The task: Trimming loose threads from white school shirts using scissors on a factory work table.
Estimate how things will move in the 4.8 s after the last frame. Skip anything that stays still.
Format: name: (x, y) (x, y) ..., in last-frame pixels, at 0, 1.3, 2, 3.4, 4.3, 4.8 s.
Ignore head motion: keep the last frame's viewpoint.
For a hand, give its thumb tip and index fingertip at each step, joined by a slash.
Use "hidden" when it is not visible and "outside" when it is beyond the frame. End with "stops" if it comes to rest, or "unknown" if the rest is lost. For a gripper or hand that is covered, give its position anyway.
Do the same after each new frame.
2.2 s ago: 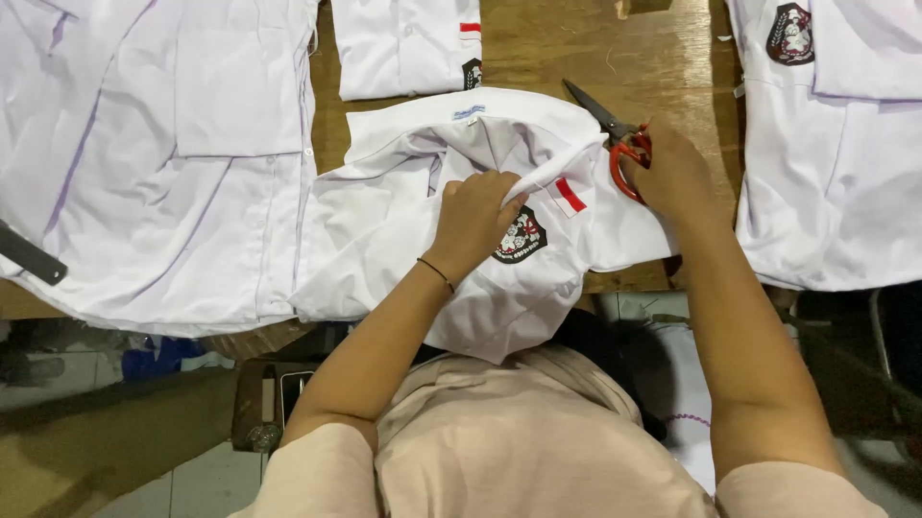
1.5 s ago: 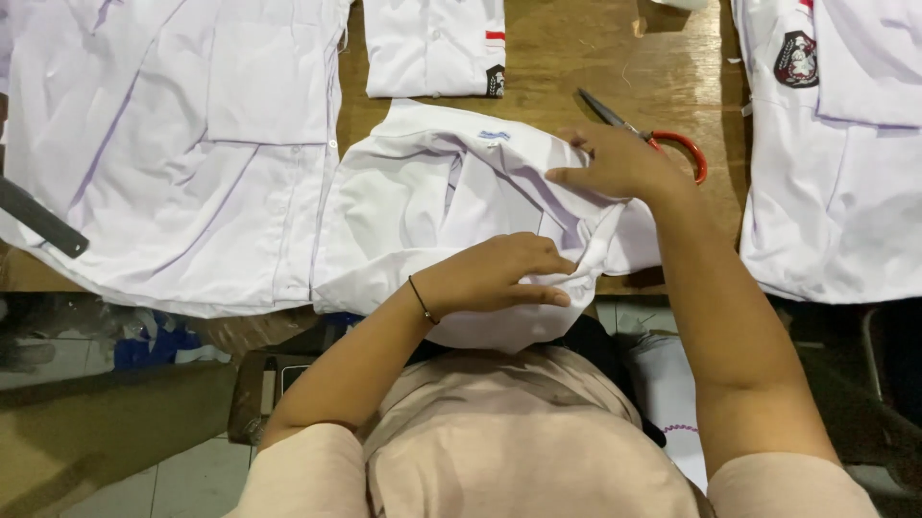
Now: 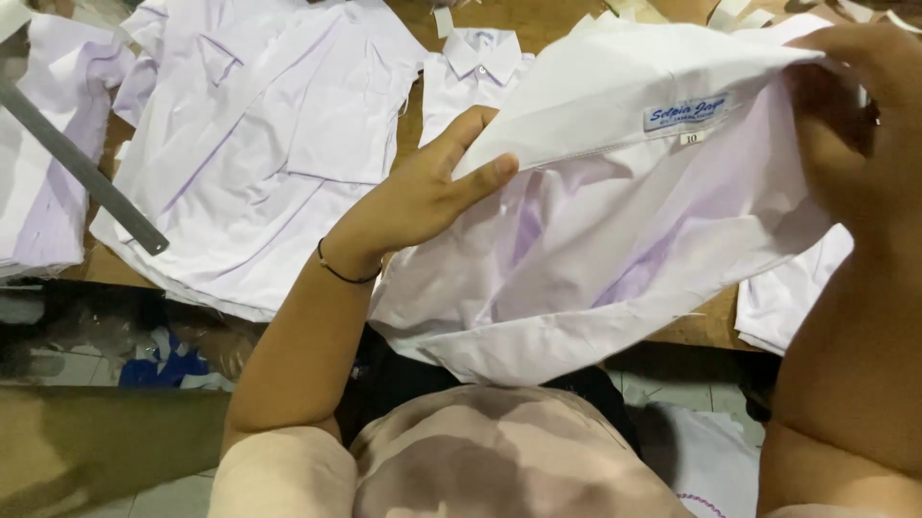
white school shirt: (605, 209) (531, 263) (560, 221) (558, 236) (543, 234) (546, 231)
left hand: (512, 156)/(522, 133) (564, 246)/(582, 226) (488, 329)/(492, 314) (482, 366)/(511, 348) (453, 226)/(438, 244) (485, 288)/(477, 268)
right hand: (794, 76)/(804, 47) (563, 193)/(567, 182) (694, 47)/(687, 28) (641, 135)/(652, 134) (626, 168)/(621, 180) (651, 225)/(654, 229)

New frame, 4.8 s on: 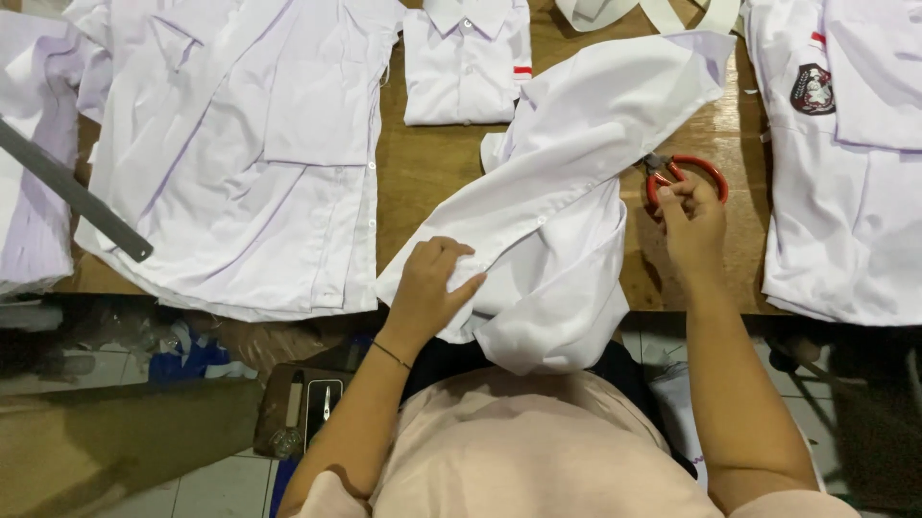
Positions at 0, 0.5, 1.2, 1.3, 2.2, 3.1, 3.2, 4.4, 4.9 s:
red-handled scissors: (663, 167) (663, 167) (664, 181) (669, 184) (528, 298) (521, 328) (518, 333) (502, 345) (491, 334)
left hand: (482, 277)/(471, 255) (478, 275)/(474, 276) (687, 218)/(643, 196) (691, 217)/(674, 213) (476, 283)/(479, 273) (462, 280)/(464, 278) stops
right hand: (665, 190)/(668, 195) (669, 203)/(683, 185) (666, 204)/(683, 182) (678, 212)/(691, 187) (547, 317)/(541, 314) (564, 338)/(533, 352) (563, 341)/(531, 358) (536, 340)/(512, 372) (526, 326)/(503, 360)

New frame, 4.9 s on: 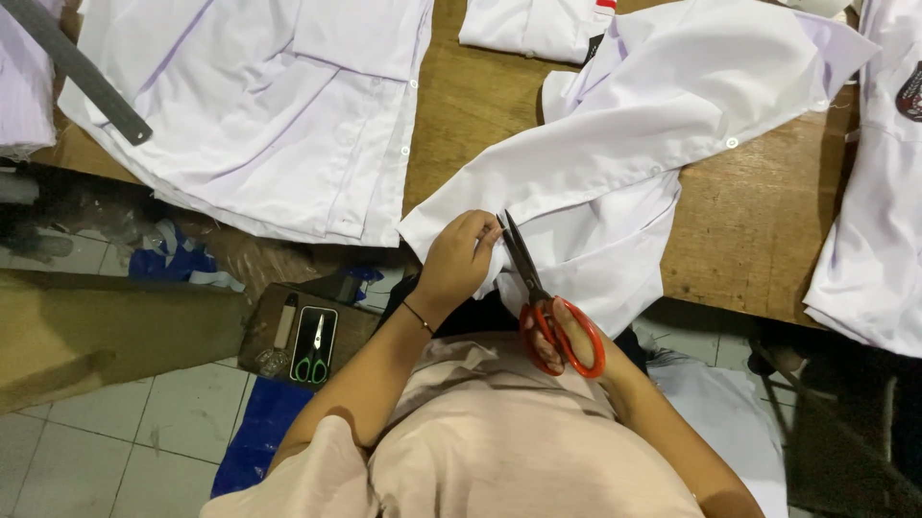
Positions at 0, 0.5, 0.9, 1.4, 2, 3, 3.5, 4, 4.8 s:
red-handled scissors: (539, 299) (535, 295) (558, 310) (552, 298) (543, 291) (547, 296) (556, 299) (618, 282) (623, 291)
left hand: (500, 229)/(496, 233) (498, 228)/(494, 231) (506, 207)/(500, 211) (500, 203)/(496, 208) (498, 203)/(491, 209) (508, 221)/(502, 227) (496, 214)/(494, 226) (529, 243)/(520, 229) (540, 240)/(535, 236)
right hand: (559, 294)/(524, 324) (560, 286)/(522, 333) (596, 306)/(547, 345) (594, 288)/(540, 334) (580, 281)/(531, 323) (578, 281)/(537, 335) (595, 291)/(539, 337) (662, 299)/(584, 315) (654, 304)/(592, 318)

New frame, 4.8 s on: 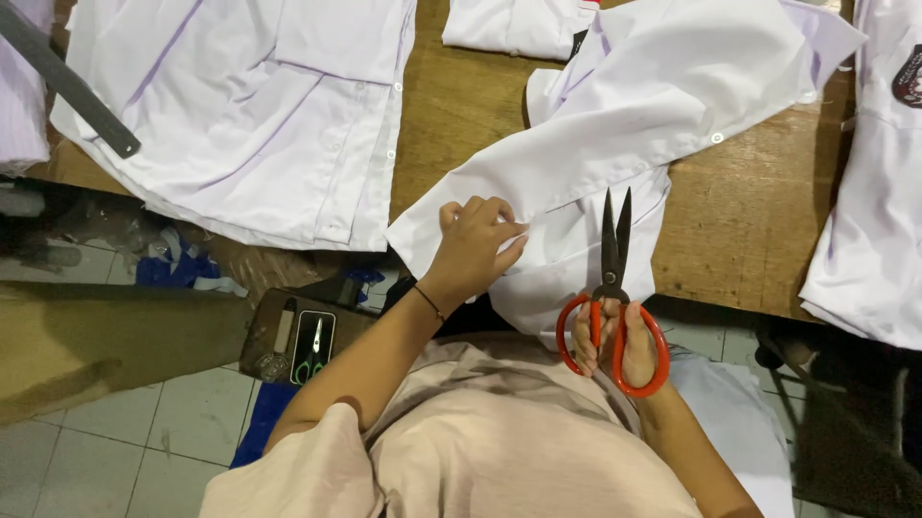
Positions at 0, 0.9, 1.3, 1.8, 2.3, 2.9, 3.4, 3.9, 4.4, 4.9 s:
white school shirt: (596, 161) (610, 165) (607, 163) (603, 164) (602, 165) (603, 164) (612, 165) (619, 163) stops
red-handled scissors: (611, 289) (591, 298) (584, 294) (579, 284) (581, 280) (583, 280) (653, 284) (678, 288) (646, 281) (631, 270)
left hand: (524, 240)/(521, 236) (567, 198)/(561, 203) (559, 202)/(551, 211) (560, 201)/(549, 213) (560, 204)/(547, 216) (552, 204)/(547, 217) (566, 208)/(555, 201) (635, 189)/(636, 168) (628, 180)/(625, 178) (616, 169)/(604, 177)
right hand: (642, 302)/(581, 317) (624, 302)/(571, 330) (613, 292)/(564, 324) (613, 279)/(559, 318) (618, 278)/(561, 315) (626, 281)/(566, 320) (704, 302)/(613, 311) (719, 309)/(636, 315) (686, 295)/(619, 315) (657, 270)/(608, 304)

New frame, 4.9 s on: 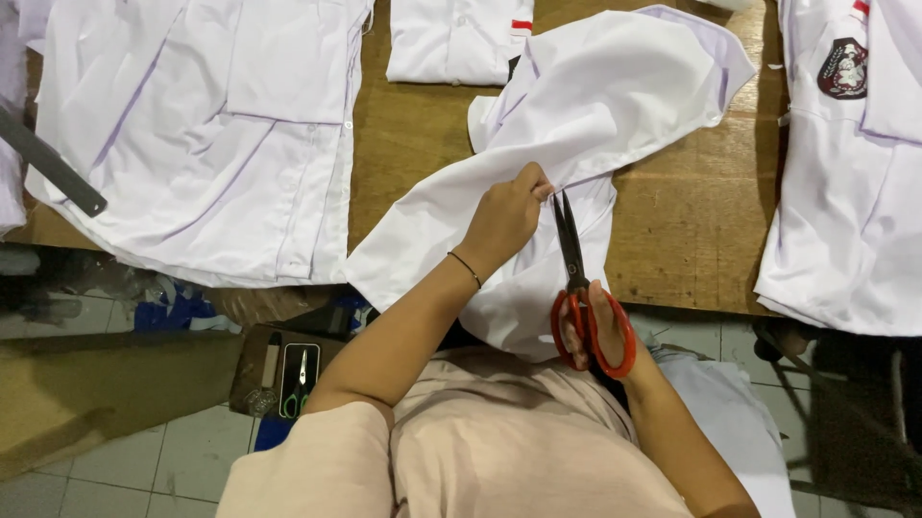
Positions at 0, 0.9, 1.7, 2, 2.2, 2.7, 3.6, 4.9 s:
red-handled scissors: (578, 282) (576, 265) (634, 279) (640, 281) (645, 282) (641, 280) (622, 257) (663, 258)
left hand: (548, 187)/(539, 195) (549, 197)/(541, 202) (542, 202)/(540, 194) (607, 193)/(619, 167) (610, 172)/(601, 173) (612, 178)/(605, 177) (609, 180)/(606, 180) (603, 206)/(578, 221)
right hand: (600, 280)/(560, 317) (605, 260)/(556, 300) (673, 289)/(596, 306) (681, 296)/(602, 310) (684, 292)/(606, 307) (677, 289)/(605, 308) (648, 264)/(596, 293) (703, 273)/(627, 283)

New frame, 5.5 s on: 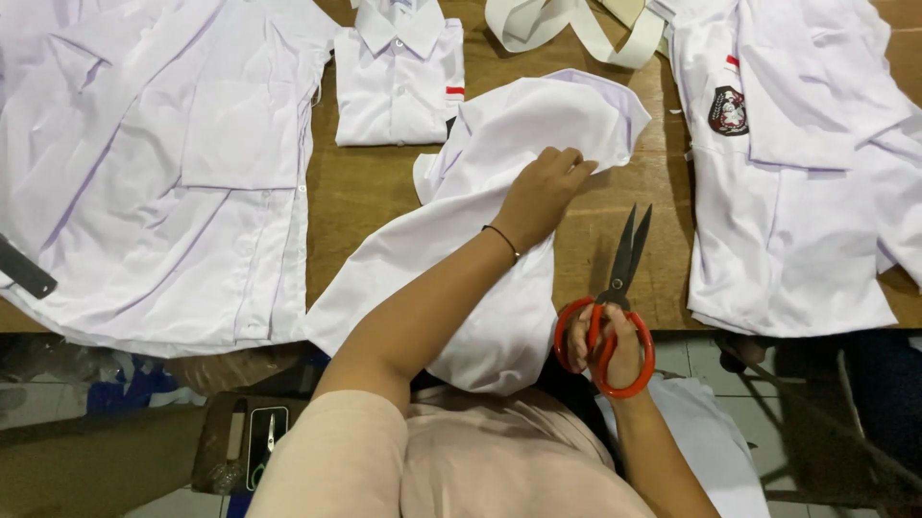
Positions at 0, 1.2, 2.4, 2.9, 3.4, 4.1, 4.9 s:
white school shirt: (483, 227) (463, 252) (458, 265) (458, 261) (459, 261) (461, 260) (456, 251)
red-handled scissors: (614, 294) (600, 272) (596, 282) stops
left hand: (568, 179)/(589, 167) (451, 290)/(473, 291) (501, 283)/(495, 276) (503, 290)/(500, 278) (497, 285)/(496, 278) (498, 285)/(493, 282) (493, 281)/(494, 285)
right hand: (622, 304)/(582, 315) (526, 270)/(564, 272) (524, 289)/(554, 285) (520, 286)/(554, 283) (523, 282)/(559, 280) (516, 283)/(554, 282) (532, 291)/(554, 287)

